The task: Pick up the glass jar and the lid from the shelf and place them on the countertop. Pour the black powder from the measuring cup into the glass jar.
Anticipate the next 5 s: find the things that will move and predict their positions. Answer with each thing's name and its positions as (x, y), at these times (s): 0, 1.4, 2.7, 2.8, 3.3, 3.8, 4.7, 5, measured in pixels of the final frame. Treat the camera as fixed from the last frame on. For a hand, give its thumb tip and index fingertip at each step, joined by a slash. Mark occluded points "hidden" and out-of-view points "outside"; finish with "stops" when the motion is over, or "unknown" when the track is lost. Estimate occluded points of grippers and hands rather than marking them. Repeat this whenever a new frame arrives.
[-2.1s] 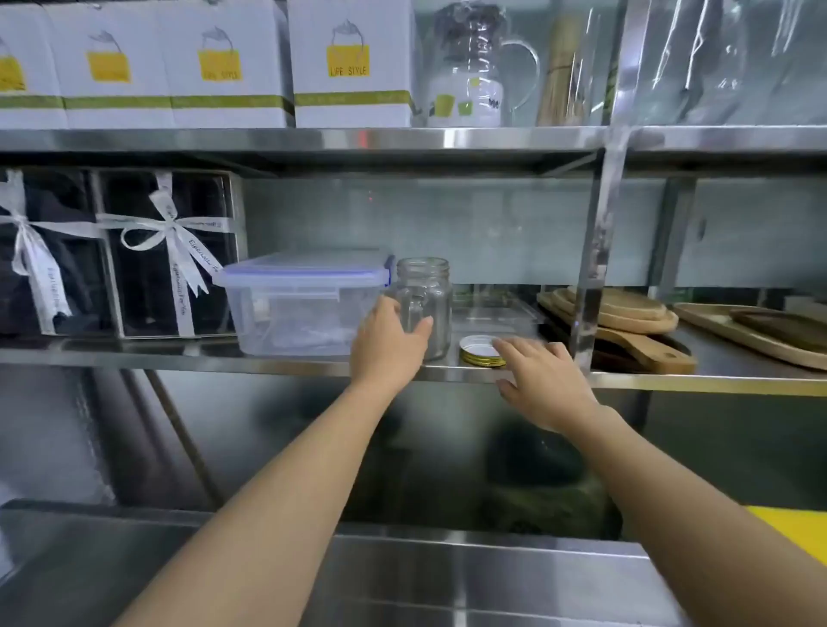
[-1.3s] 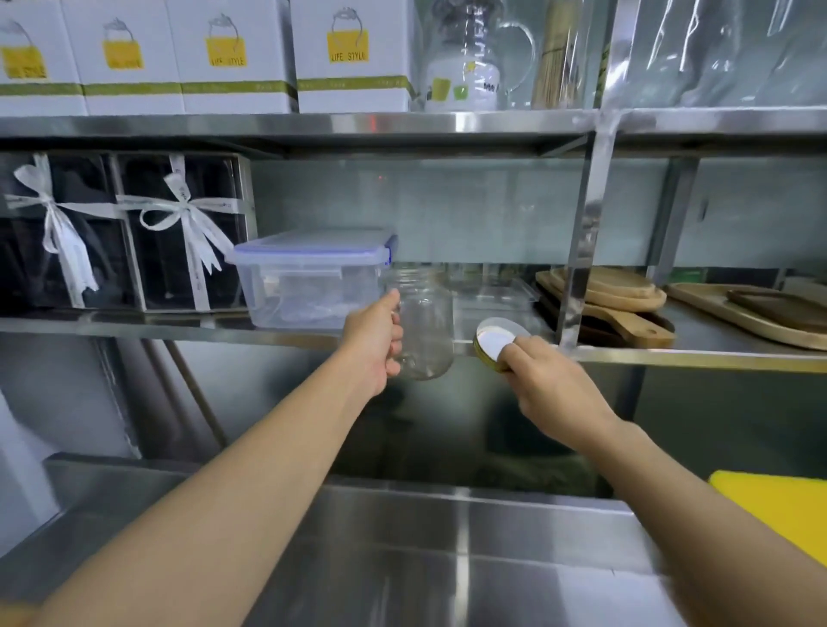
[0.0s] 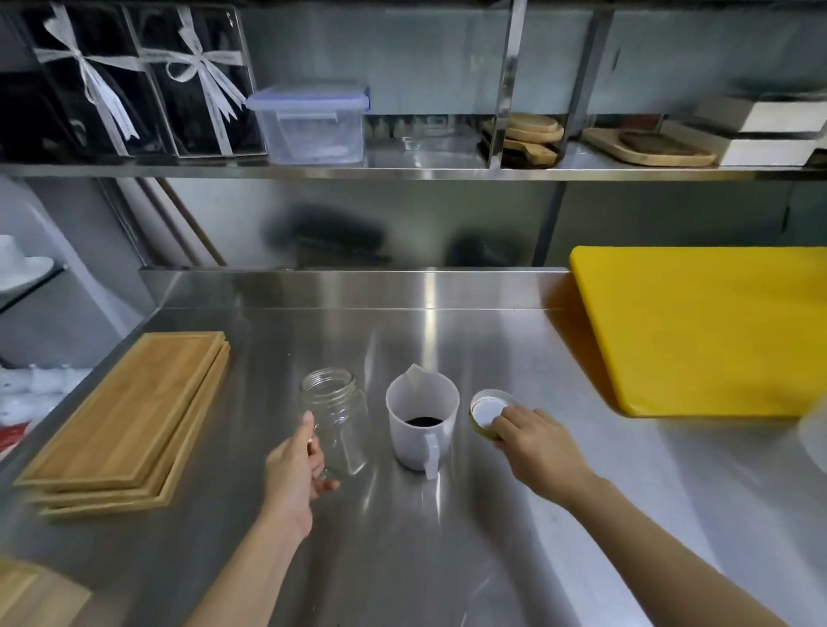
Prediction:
glass jar with handle: (336, 421) (336, 467) (392, 499) (405, 509) (418, 518) stops
gold metal jar lid: (492, 412) (499, 485) stops
translucent plastic measuring cup: (423, 418) (424, 418) (471, 415) (467, 419) (456, 422) (444, 423) (440, 421) (435, 425)
left hand: (316, 412)/(317, 443) (315, 472)/(324, 526) (364, 497)/(348, 559) (376, 510)/(362, 570) (388, 520)/(373, 587) (389, 518)/(377, 586) (390, 520)/(375, 585) (390, 511)/(373, 581)
right hand: (509, 460)/(503, 443) (422, 464)/(435, 469) (495, 353)/(519, 393) (481, 351)/(511, 390) (444, 363)/(475, 387) (424, 371)/(452, 394) (416, 384)/(444, 403) (406, 400)/(433, 418)

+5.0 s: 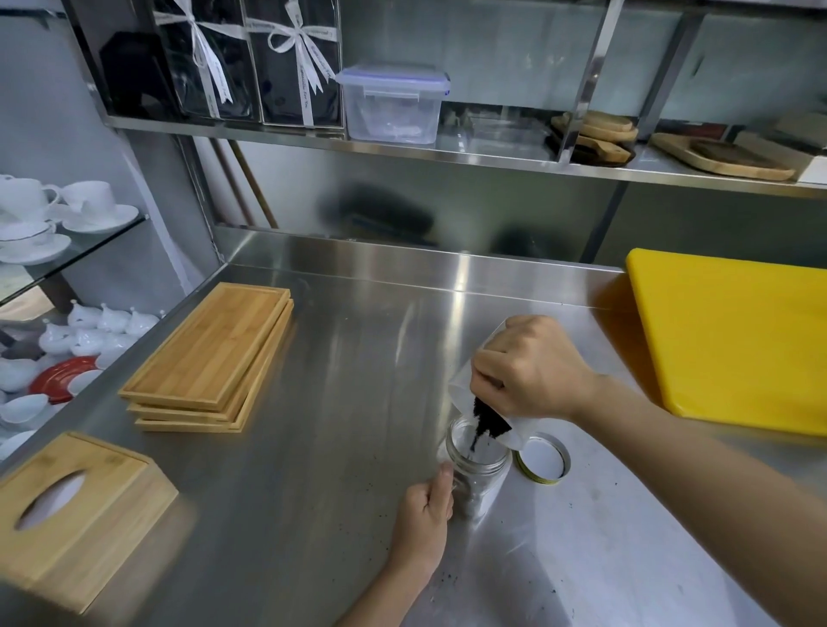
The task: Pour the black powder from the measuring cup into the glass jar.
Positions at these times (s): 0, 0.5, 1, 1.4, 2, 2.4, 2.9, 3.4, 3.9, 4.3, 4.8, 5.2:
right hand: (484, 357)/(511, 374) (477, 364)/(503, 380) (474, 370)/(501, 390) (473, 370)/(502, 389) (474, 370)/(502, 391) (472, 374)/(500, 394) (471, 375)/(500, 394) (471, 376)/(501, 395) (474, 372)/(503, 394) (472, 379)/(504, 398) (470, 385)/(504, 403) (468, 393)/(502, 410)

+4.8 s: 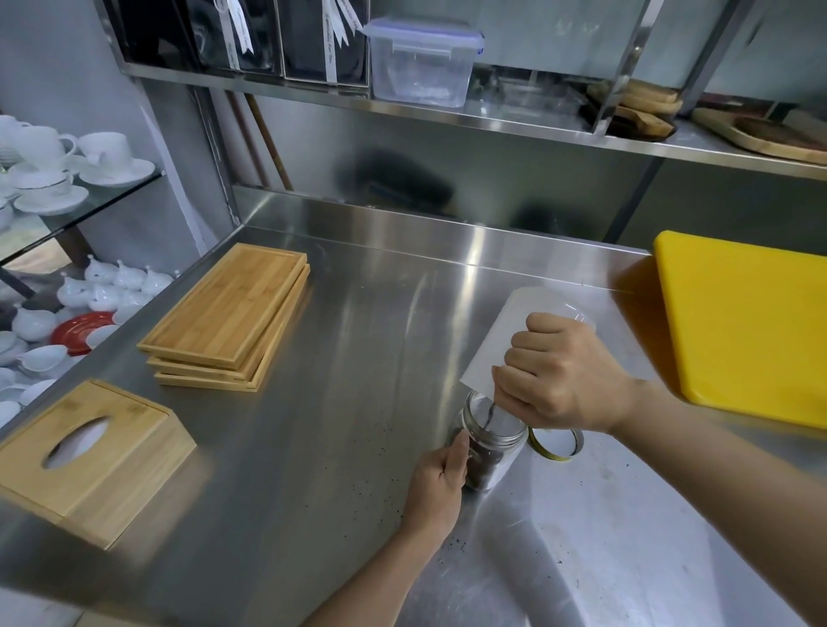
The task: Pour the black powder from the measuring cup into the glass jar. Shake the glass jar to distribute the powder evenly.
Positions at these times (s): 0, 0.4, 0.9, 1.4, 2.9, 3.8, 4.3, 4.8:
glass jar with handle: (491, 445) (492, 447) (492, 450) (491, 448) (492, 438) (486, 432) (496, 434) (500, 425)
translucent plastic measuring cup: (522, 353) (519, 354) (521, 354) (520, 357) (531, 362) (539, 353) stops
left hand: (467, 428)/(449, 485) (468, 434)/(446, 482) (463, 432)/(455, 489) (469, 433)/(453, 483) (465, 434)/(450, 487) (453, 409)/(454, 403) (423, 376)/(431, 381) (465, 366)/(484, 388)
right hand: (495, 356)/(529, 376) (492, 365)/(527, 383) (488, 368)/(526, 387) (489, 370)/(528, 389) (568, 365)/(564, 384) (482, 484)/(496, 398) (476, 466)/(503, 399) (483, 460)/(502, 386)

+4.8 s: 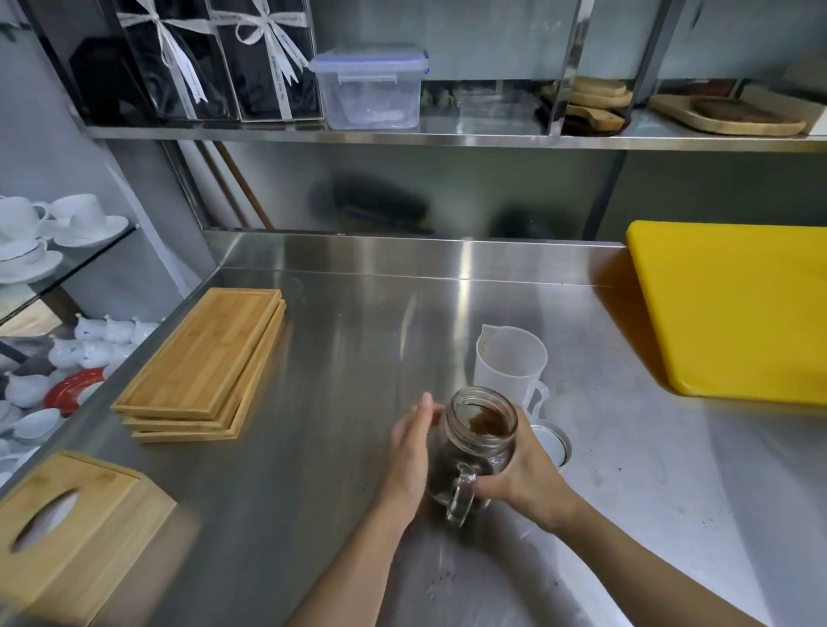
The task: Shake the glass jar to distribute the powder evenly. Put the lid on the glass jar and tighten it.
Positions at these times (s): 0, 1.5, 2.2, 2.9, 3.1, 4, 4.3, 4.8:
glass jar with handle: (474, 449) (454, 431) (492, 432) (496, 453) (479, 456) (469, 464) stops
left hand: (432, 392)/(457, 411) (423, 391)/(470, 406) (414, 358)/(430, 371) (464, 407)/(478, 423) (444, 424)/(473, 430) (440, 422)/(477, 440) (444, 415)/(472, 441) (443, 417)/(466, 441)
right hand: (459, 488)/(473, 407) (534, 366)/(502, 382) (504, 378)/(474, 393) (511, 405)/(482, 420) (509, 409)/(483, 424) (488, 413)/(462, 427) (518, 440)/(513, 445) (510, 444)/(540, 413)

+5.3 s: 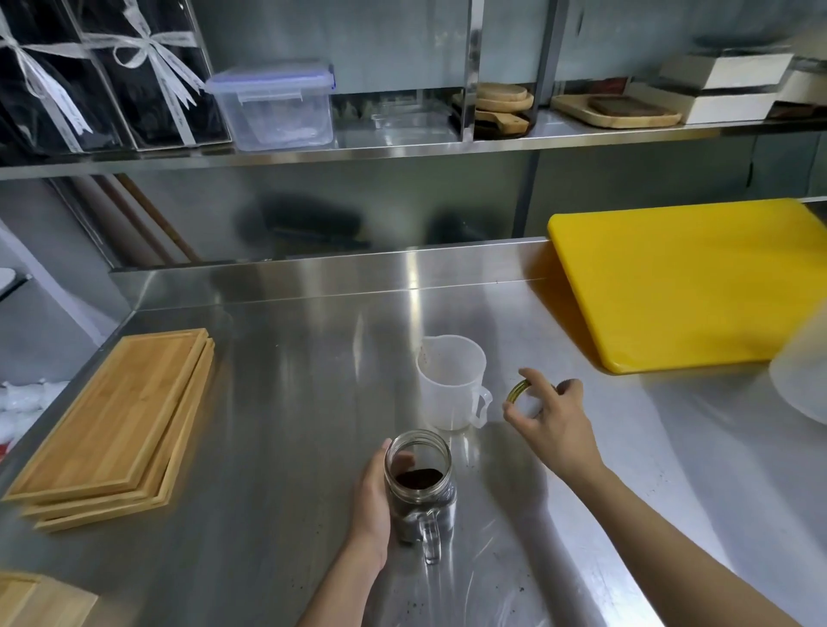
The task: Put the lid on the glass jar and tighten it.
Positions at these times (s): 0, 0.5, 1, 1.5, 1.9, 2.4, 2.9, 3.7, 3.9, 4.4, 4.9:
glass jar with handle: (421, 489) (422, 491) (421, 509) (423, 513) (424, 512) (423, 507) (422, 514) (435, 528) (440, 525) (443, 525) (440, 533)
gold metal jar lid: (527, 397) (455, 424) (405, 467) (397, 483) (391, 483) (388, 488) (389, 492) (400, 504) (404, 495) (393, 485) (401, 499)
left hand: (398, 445)/(416, 471) (387, 440)/(420, 455) (383, 437)/(417, 458) (461, 548)/(403, 443) (463, 541)/(402, 441) (459, 539)/(402, 443) (457, 544)/(402, 444) (439, 559)/(437, 503) (457, 562)/(441, 476) (479, 527)/(426, 451) (472, 541)/(392, 442)
right hand: (503, 399)/(522, 365) (429, 450)/(475, 423) (394, 500)/(417, 445) (407, 512)/(384, 431) (400, 490)/(379, 415) (392, 476)/(393, 403) (429, 504)/(371, 448) (410, 516)/(413, 469) (413, 508)/(418, 465) (391, 493)/(411, 452) (381, 504)/(414, 454)

